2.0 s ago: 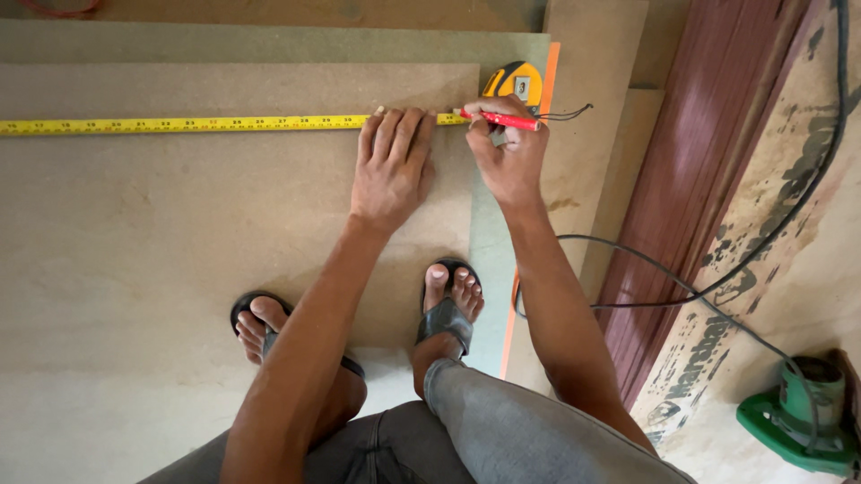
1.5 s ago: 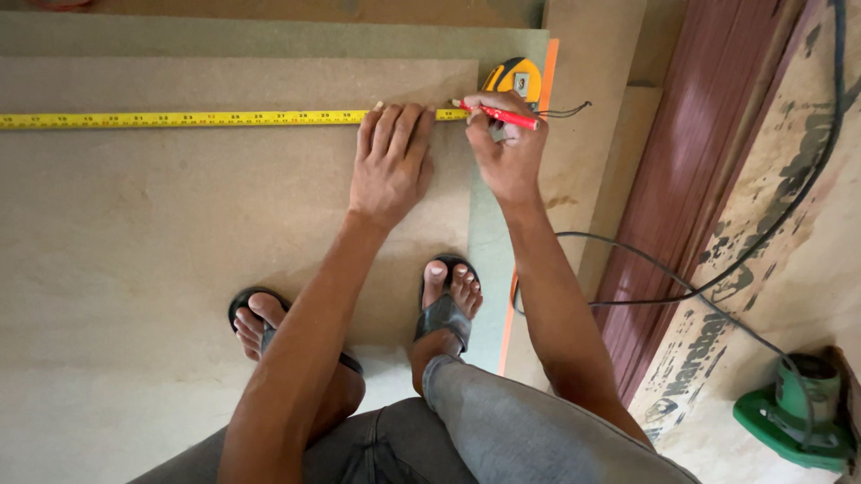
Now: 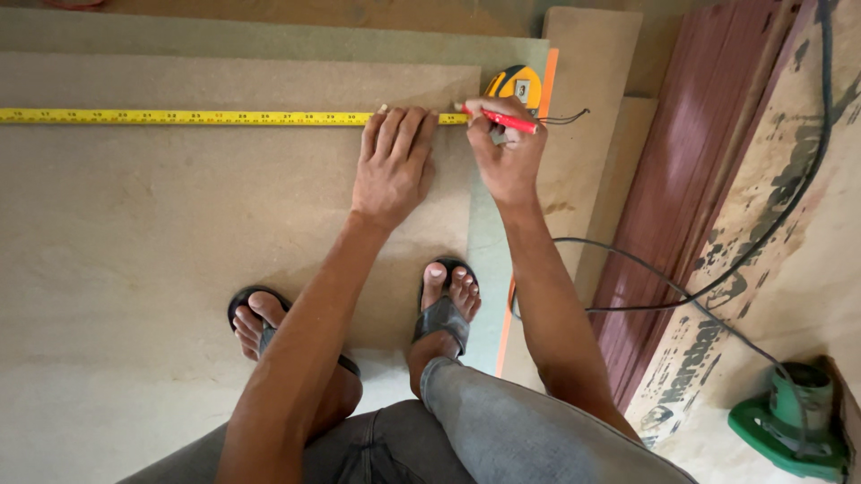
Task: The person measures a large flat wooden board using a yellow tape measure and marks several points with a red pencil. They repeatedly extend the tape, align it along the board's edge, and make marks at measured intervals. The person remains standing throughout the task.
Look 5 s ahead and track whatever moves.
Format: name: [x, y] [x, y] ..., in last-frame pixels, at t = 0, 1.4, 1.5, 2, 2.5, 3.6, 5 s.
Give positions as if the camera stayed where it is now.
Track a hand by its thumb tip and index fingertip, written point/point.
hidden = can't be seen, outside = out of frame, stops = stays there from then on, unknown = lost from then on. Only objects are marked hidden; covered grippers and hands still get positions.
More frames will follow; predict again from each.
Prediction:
red carpenter pencil: [499, 117] [554, 83] [555, 83] [556, 68] [540, 73] [543, 100] [527, 145]
yellow tape measure: [513, 93] [507, 83] [506, 86] [504, 80] [506, 88] [509, 106] [504, 150]
left hand: [428, 157]/[431, 113] [421, 159]/[424, 115] [419, 159]/[423, 116] [417, 156]/[422, 117] [417, 158]/[422, 116] [419, 176]/[418, 127] [321, 138]/[340, 125]
right hand: [477, 116]/[472, 102] [535, 83]/[531, 57] [537, 80]/[534, 56] [539, 68]/[541, 48] [498, 87]/[529, 44] [495, 112]/[538, 71] [487, 159]/[489, 133]

